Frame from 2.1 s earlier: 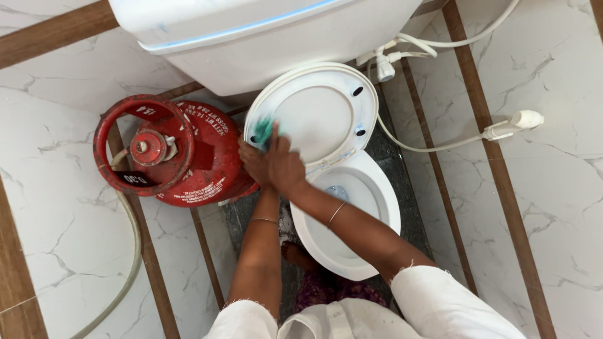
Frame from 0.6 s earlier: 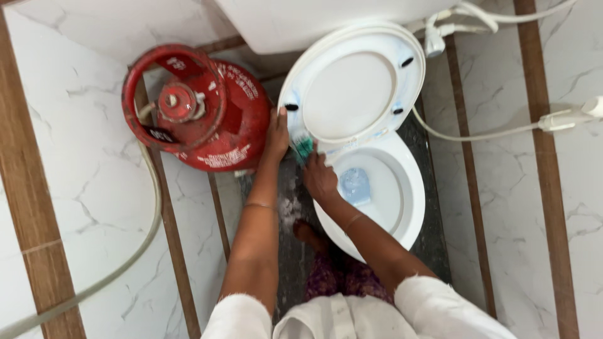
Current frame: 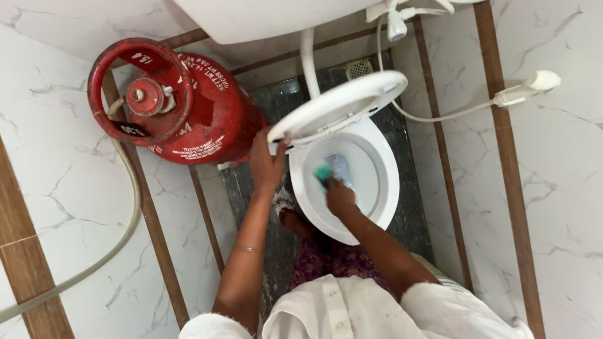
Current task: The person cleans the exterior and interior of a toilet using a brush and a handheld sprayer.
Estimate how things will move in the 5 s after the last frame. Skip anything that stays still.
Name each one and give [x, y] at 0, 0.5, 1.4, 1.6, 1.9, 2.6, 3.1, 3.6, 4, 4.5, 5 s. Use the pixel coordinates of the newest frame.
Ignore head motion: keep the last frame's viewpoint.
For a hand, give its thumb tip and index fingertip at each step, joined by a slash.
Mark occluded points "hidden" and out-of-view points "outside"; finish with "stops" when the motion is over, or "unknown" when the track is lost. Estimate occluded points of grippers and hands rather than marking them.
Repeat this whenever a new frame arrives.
teal scrub brush with black handle: [325, 176] [446, 218] [438, 213] [449, 205] [491, 68] outside outside outside outside outside outside
white toilet seat with lid: [337, 109] [357, 183] [365, 166] stops
left hand: [286, 139]/[273, 128] [350, 245]/[373, 228] [330, 245]/[332, 221] [351, 223]/[351, 197] [359, 91]/[331, 53] [282, 10]/outside [250, 93]/[227, 68] [289, 95]/[271, 65] [284, 97]/[264, 69] [301, 102]/[283, 70] [318, 64]/[301, 24]
right hand: [329, 195]/[334, 171] [458, 217]/[434, 219] [435, 203]/[423, 207] [443, 198]/[429, 206] [492, 83]/[474, 77] outside outside outside outside outside outside

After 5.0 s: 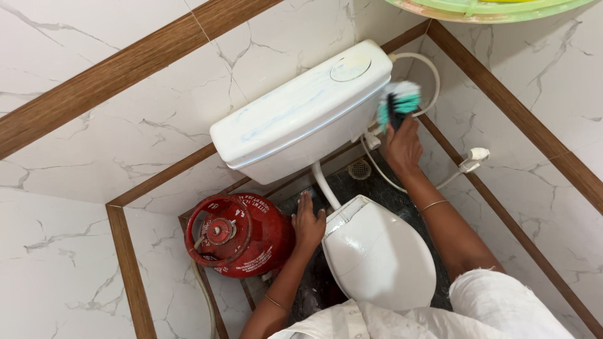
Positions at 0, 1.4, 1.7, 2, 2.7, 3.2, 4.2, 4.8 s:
teal scrub brush with black handle: [397, 106] [277, 181] [316, 156] [386, 121] [333, 162] [353, 149] [377, 118] [411, 86]
left hand: [322, 211]/[305, 192] [259, 233]/[235, 219] [258, 226]/[235, 214] [256, 235]/[239, 223] [265, 226]/[249, 217] [260, 224]/[246, 217] [313, 209]/[298, 201] [332, 206]/[316, 199]
right hand: [383, 125]/[403, 113] [268, 188]/[285, 183] [305, 163]/[317, 163] [372, 125]/[378, 130] [326, 156]/[320, 166] [344, 146]/[344, 153] [368, 120]/[374, 130] [410, 77]/[409, 91]

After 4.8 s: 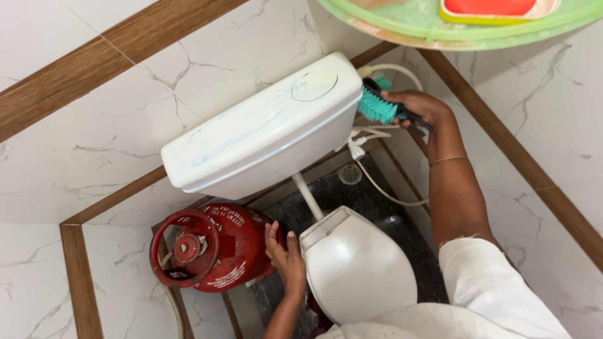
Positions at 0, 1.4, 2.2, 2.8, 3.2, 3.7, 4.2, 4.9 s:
teal scrub brush with black handle: [381, 104] [334, 71] [250, 167] [206, 124] [160, 187] [230, 199] [374, 148] [387, 82]
left hand: [291, 232]/[277, 223] [256, 276]/[242, 265] [218, 288]/[210, 279] [188, 316]/[185, 309] [187, 302]/[182, 295] [204, 295]/[198, 286] [287, 224]/[288, 211] [329, 102]/[304, 75]
right hand: [379, 95]/[380, 108] [324, 85]/[344, 85] [254, 187]/[262, 181] [205, 140]/[220, 134] [190, 209]/[179, 183] [265, 199]/[231, 198] [375, 171]/[382, 151] [377, 98]/[395, 81]

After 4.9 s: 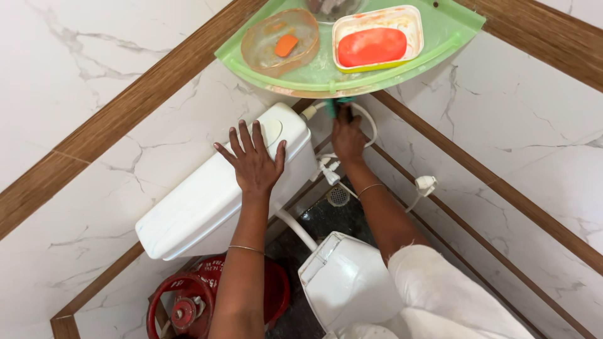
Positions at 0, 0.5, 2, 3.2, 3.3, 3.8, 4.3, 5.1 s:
teal scrub brush with black handle: [339, 105] [360, 108] [340, 149] [336, 172] [341, 164] [331, 169] [337, 160] [337, 161]
left hand: [282, 142]/[253, 124] [288, 135]/[255, 114] [293, 131]/[263, 109] [293, 130]/[266, 108] stops
right hand: [334, 121]/[346, 102] [345, 125]/[357, 107] [344, 160]/[350, 148] [342, 187]/[342, 170] [343, 178]/[344, 164] [331, 179]/[335, 170] [331, 167]/[340, 159] [334, 170]/[343, 160]

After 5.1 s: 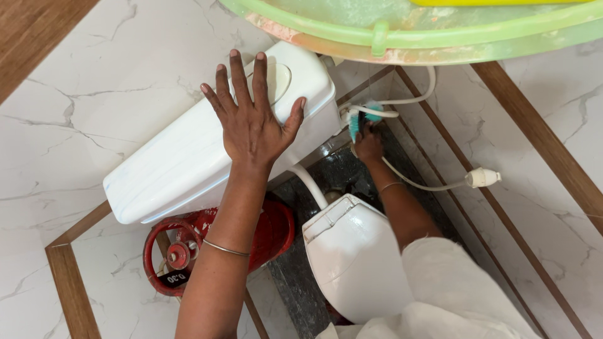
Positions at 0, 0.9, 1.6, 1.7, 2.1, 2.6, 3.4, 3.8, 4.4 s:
teal scrub brush with black handle: [364, 119] [351, 129] [362, 131] [378, 142] [378, 145] [355, 129] [402, 148] [401, 131] [393, 126]
right hand: [358, 131]/[371, 118] [349, 148]/[344, 129] [359, 149]/[371, 133] [369, 156]/[379, 150] [382, 148]/[376, 150] [353, 147]/[357, 135] [390, 154]/[401, 143] [404, 139]/[403, 135] [395, 129]/[391, 125]

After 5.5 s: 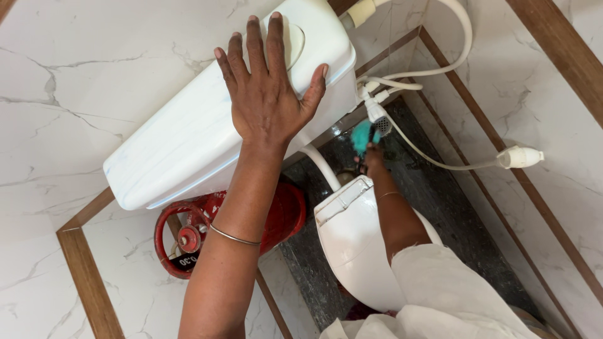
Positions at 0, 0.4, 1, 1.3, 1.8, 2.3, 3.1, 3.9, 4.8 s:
teal scrub brush with black handle: [366, 137] [365, 124] [366, 97] [403, 70] [392, 77] [380, 84] [375, 84] [364, 88] [361, 103]
right hand: [369, 143]/[364, 142] [373, 124]/[367, 127] [369, 126]/[370, 106] [405, 106]/[408, 86] [391, 111]/[392, 91] [379, 109]/[382, 91] [392, 109]/[384, 88] [373, 116]/[370, 91] [372, 128]/[364, 103]

